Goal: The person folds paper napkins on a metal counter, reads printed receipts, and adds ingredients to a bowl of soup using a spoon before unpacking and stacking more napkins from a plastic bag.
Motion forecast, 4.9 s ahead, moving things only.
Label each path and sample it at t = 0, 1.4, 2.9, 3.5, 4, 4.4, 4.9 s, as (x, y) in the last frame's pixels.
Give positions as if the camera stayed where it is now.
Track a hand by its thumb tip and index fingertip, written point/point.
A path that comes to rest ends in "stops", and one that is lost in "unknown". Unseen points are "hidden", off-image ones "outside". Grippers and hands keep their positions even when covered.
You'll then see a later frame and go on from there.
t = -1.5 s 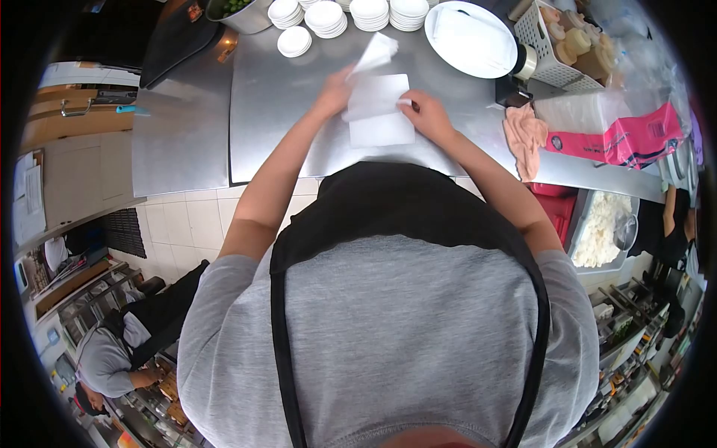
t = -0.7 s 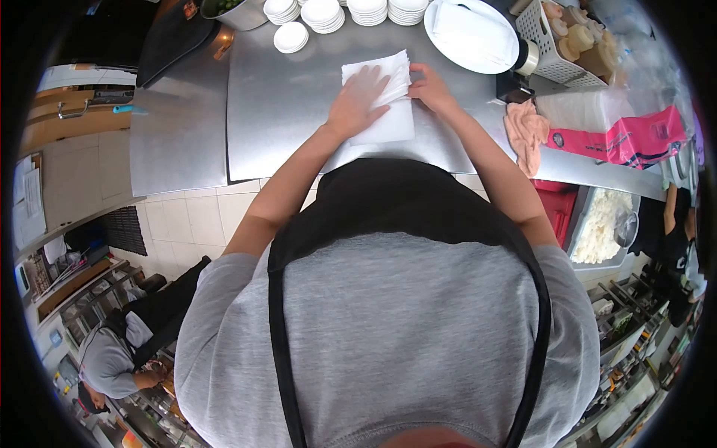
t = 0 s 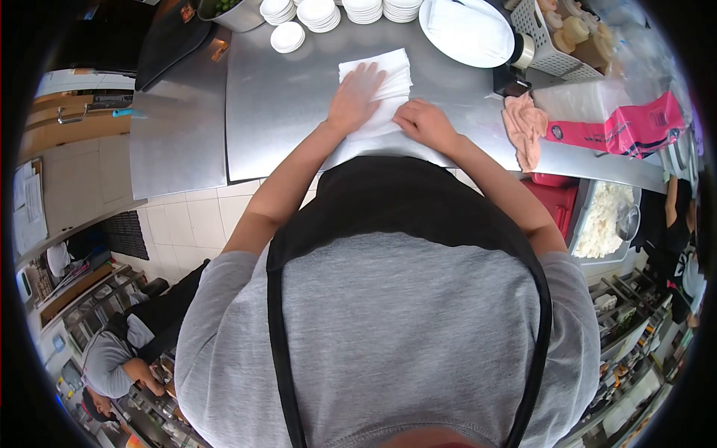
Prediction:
stack of folded white napkins: (381, 74) (382, 75) hidden (362, 33) (364, 33) (360, 33) (356, 31)
single white paper napkin: (379, 116) (386, 115) (378, 118) (374, 88) (373, 96) (374, 94) (382, 100)
right hand: (404, 120)/(400, 115) (412, 92)/(416, 73) (389, 121)/(390, 122) (389, 87)/(401, 85) (389, 97)/(362, 86) (374, 117)/(369, 112) (366, 125)/(360, 122)

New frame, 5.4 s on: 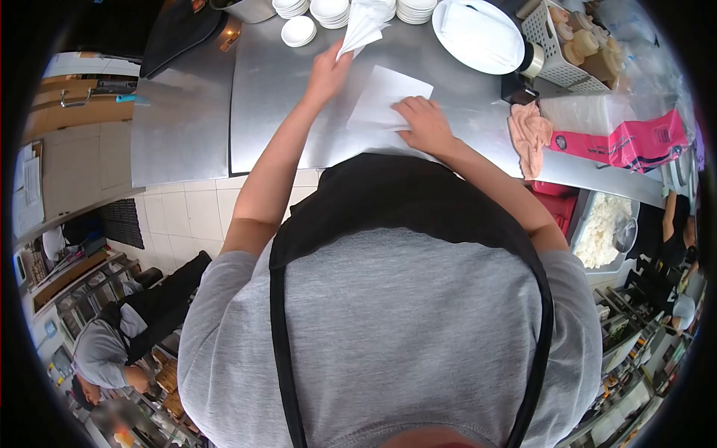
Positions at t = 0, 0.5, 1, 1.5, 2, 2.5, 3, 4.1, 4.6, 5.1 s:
stack of folded white napkins: (364, 26) (372, 24) (415, 63) (402, 32) (416, 80) (417, 81) (391, 28) (419, 75) (415, 86) (410, 87)
single white paper napkin: (389, 100) (400, 104) (401, 106) (400, 103) (399, 121) (406, 123) (403, 88) hidden (424, 85) hidden
left hand: (351, 48)/(351, 36) (358, 45)/(358, 31) (387, 75)/(409, 49) (379, 54)/(383, 23) (407, 99)/(418, 69) (406, 99)/(426, 76) (378, 51)/(377, 37) (401, 83)/(418, 65) (417, 92)/(411, 55) (425, 78)/(417, 51)
right hand: (401, 121)/(391, 103) (423, 95)/(428, 97) (427, 93)/(437, 84) (430, 94)/(440, 84) (425, 98)/(439, 81) (428, 136)/(426, 122) (424, 97)/(435, 102) (426, 92)/(442, 73) (447, 77)/(449, 61) (403, 83)/(408, 58)

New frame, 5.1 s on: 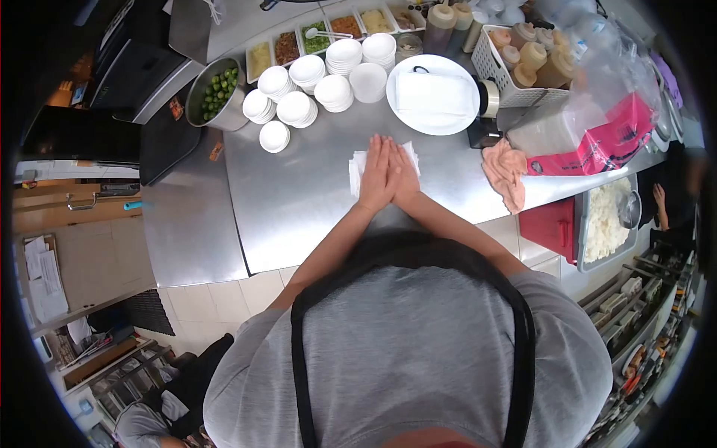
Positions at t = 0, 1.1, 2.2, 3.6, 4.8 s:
stack of folded white napkins: (384, 170) (386, 169) (378, 175) (370, 182) (438, 95)
left hand: (394, 160)/(381, 135) (373, 170)/(354, 146) (357, 183)/(339, 150) (376, 192)/(361, 158) (410, 83)/(387, 64)
right hand: (378, 167)/(376, 141) (395, 165)/(404, 150) (402, 174)/(407, 139) (380, 187)/(381, 135) (466, 92)/(486, 74)

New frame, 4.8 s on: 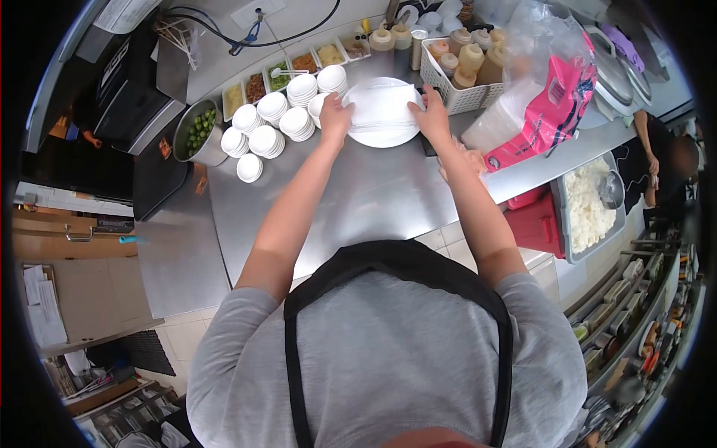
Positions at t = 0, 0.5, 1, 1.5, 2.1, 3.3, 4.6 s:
pink and clear plastic napkin bag: (536, 103) (536, 103) (536, 103) (536, 103) (536, 103) (537, 114) (552, 107)
left hand: (357, 104)/(336, 91) (365, 103)/(351, 83) (361, 117)/(353, 96) (278, 229)/(273, 216) (348, 163)/(331, 137) (563, 18)/(561, 16) (586, 30)/(586, 8)
right hand: (408, 103)/(426, 84) (394, 93)/(400, 68) (388, 100)/(392, 79) (361, 106)/(359, 89) (619, 20)/(616, 4) (586, 83)/(580, 69) (618, 55)/(620, 49)

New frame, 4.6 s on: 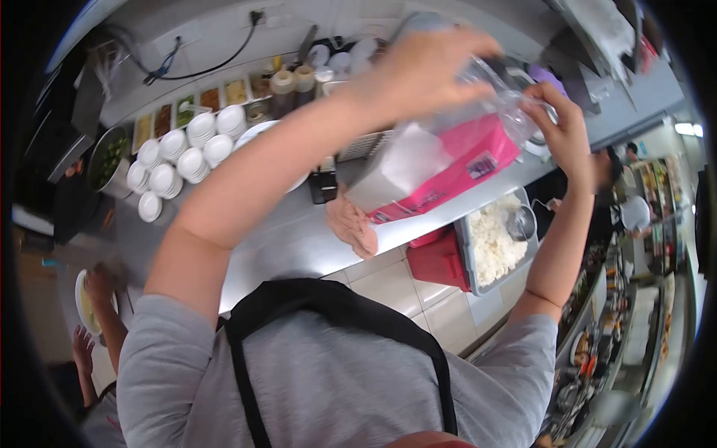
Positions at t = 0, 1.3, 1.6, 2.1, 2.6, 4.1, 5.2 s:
pink and clear plastic napkin bag: (439, 159) (377, 175) stops
peach cloth: (351, 223) (351, 223) (351, 223) (307, 238) (129, 347) (110, 315) (195, 245)
left hand: (482, 78)/(490, 52) (94, 328)/(97, 325) (97, 356)/(96, 356) (76, 316)/(74, 308) (117, 340)/(116, 334) (104, 314)/(101, 306) (198, 371)/(200, 373)
right hand: (525, 102)/(529, 95) (225, 150)/(217, 131) (248, 256)/(250, 242) (299, 240)/(298, 239) (134, 316)/(132, 313) (107, 306)/(104, 290) (199, 98)/(195, 98)

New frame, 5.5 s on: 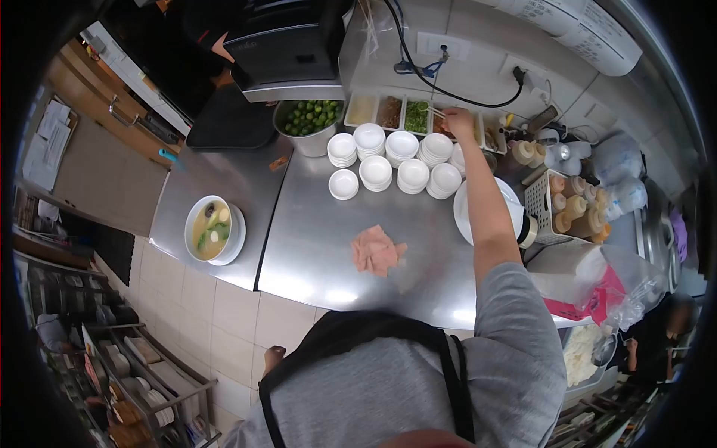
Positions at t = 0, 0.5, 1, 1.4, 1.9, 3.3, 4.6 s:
small white spoon: (437, 112) (336, 128) (203, 228) (347, 119) hidden hidden hidden
left hand: (284, 346)/(283, 346) (283, 334)/(280, 335) (286, 367)/(285, 368) (272, 343)/(271, 344) (273, 337)/(272, 338) (281, 350)/(280, 352) (252, 358)/(253, 358)
right hand: (446, 112)/(442, 109) (364, 128)/(358, 123) (223, 224)/(213, 225) (364, 127)/(358, 114) (393, 100)/(393, 99) (396, 93)/(396, 91) (288, 164)/(292, 157)

